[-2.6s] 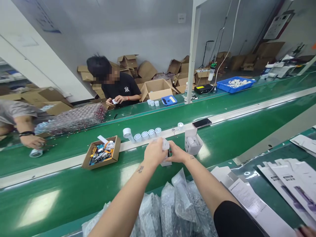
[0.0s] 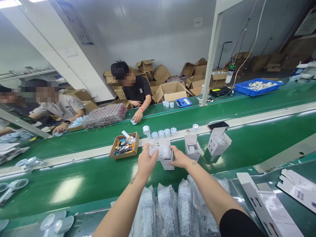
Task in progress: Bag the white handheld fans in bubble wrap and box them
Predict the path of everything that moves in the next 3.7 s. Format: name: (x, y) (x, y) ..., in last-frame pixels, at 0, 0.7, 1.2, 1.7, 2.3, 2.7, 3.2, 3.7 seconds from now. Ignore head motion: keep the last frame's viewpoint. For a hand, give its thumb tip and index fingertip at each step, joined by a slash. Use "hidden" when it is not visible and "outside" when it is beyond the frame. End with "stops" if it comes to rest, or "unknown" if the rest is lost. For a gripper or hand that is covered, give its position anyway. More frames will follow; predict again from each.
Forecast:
white product box: (167, 160) (186, 156) stops
white product box: hidden hidden (280, 196) outside (284, 229) (230, 203) (158, 152) (164, 155)
white product box: hidden hidden hidden hidden hidden (249, 207) (249, 189) (247, 194)
bubble-wrapped white fan: (160, 151) (184, 153) stops
bubble-wrapped white fan: hidden (231, 205) (253, 205) (252, 196) (256, 220) (201, 183) (159, 154) (163, 153)
bubble-wrapped white fan: (202, 186) (202, 186) (202, 186) (202, 186) (202, 186) (202, 186) (202, 186) (209, 179)
left hand: (158, 150)/(154, 145) (222, 206)/(225, 205) (236, 219)/(248, 221) (220, 169)/(212, 158) outside/(248, 231) (196, 200)/(200, 205) (173, 168)/(171, 162) (206, 182)/(208, 174)

